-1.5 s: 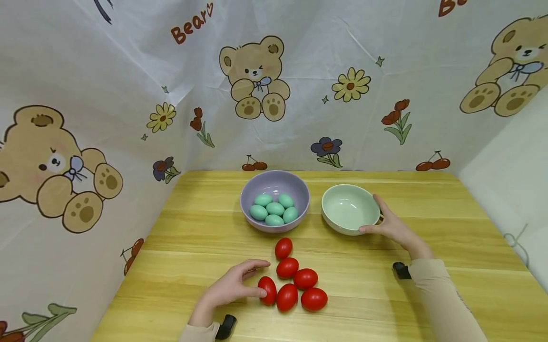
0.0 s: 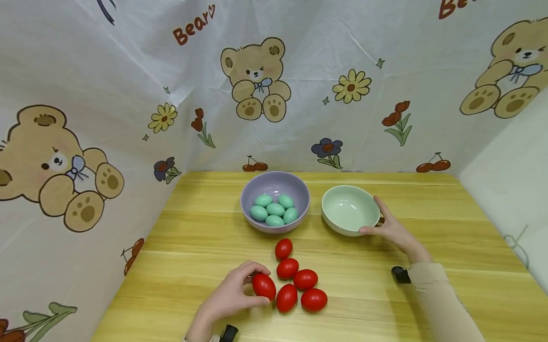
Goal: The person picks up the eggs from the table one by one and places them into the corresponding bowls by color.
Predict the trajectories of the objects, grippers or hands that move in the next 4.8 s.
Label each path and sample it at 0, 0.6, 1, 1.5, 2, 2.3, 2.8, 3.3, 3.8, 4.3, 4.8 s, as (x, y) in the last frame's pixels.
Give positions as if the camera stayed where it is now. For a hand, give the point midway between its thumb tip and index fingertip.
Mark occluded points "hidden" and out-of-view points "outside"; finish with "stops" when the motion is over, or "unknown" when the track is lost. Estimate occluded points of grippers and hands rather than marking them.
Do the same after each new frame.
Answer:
red egg: (264, 287) (291, 252) (312, 237) (324, 208) (335, 202) (340, 211) (343, 218) (345, 220) (346, 222) (346, 222) (342, 216)
left hand: (273, 288) (300, 254) (323, 241) (335, 207) (345, 203) (349, 212) (350, 221) (349, 221) (349, 225) (349, 225) (350, 216)

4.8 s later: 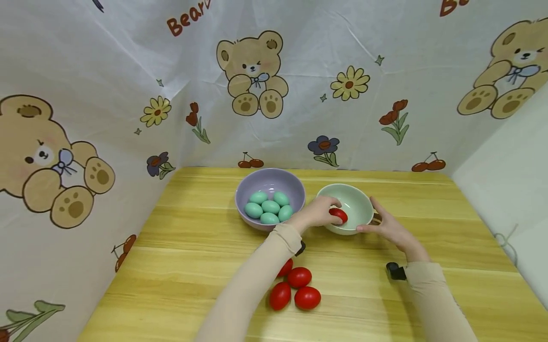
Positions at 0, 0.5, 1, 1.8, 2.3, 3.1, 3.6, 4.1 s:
red egg: (276, 244) (276, 244) (276, 244) (276, 244) (277, 246) (271, 246) (278, 237) (303, 223)
left hand: (346, 215) (323, 209) (285, 226) (283, 244) (284, 247) (280, 248) (287, 238) (311, 222)

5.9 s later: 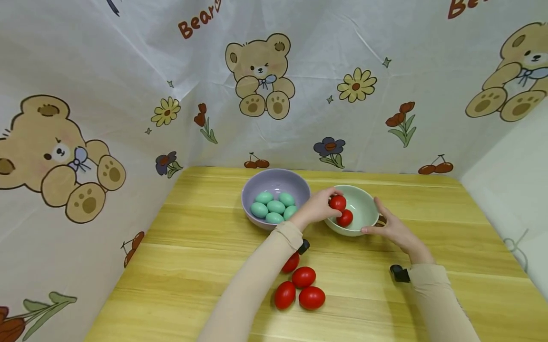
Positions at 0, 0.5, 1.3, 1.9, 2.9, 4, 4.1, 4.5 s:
red egg: (337, 203) (337, 202) (342, 211) (344, 217) (336, 214) stops
left hand: (347, 204) (347, 204) (350, 213) (350, 217) (340, 208) (306, 240) (304, 241) (297, 253)

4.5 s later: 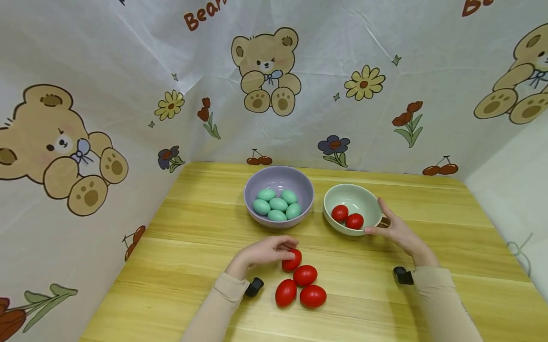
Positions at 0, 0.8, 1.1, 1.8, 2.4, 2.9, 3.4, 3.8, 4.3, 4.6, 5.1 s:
red egg: (292, 260) (292, 260) (293, 260) (290, 253) (298, 241) (310, 230) (322, 218) (328, 212) (338, 203) (343, 206) (345, 208)
left hand: (299, 252) (301, 261) (302, 263) (300, 255) (308, 241) (320, 231) (332, 217) (338, 210) (348, 204) (352, 206) (355, 209)

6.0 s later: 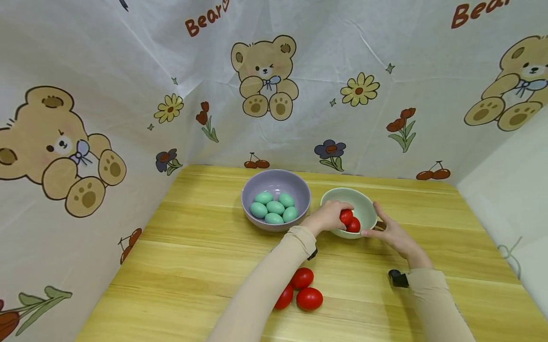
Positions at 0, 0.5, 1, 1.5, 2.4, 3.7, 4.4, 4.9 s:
left hand: (354, 219) (352, 221) (354, 223) (353, 224) (337, 215) (306, 268) (311, 278) (311, 281)

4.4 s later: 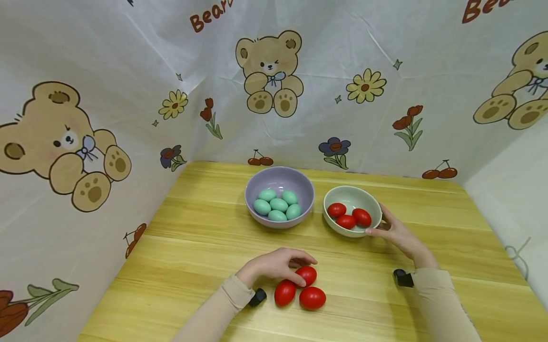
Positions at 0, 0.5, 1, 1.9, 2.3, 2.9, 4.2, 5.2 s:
red egg: (306, 276) (308, 276) (307, 273) (319, 228) (326, 210) (338, 205) (345, 208) (350, 207)
left hand: (314, 276) (314, 279) (312, 276) (326, 230) (333, 210) (345, 205) (351, 208) (352, 210)

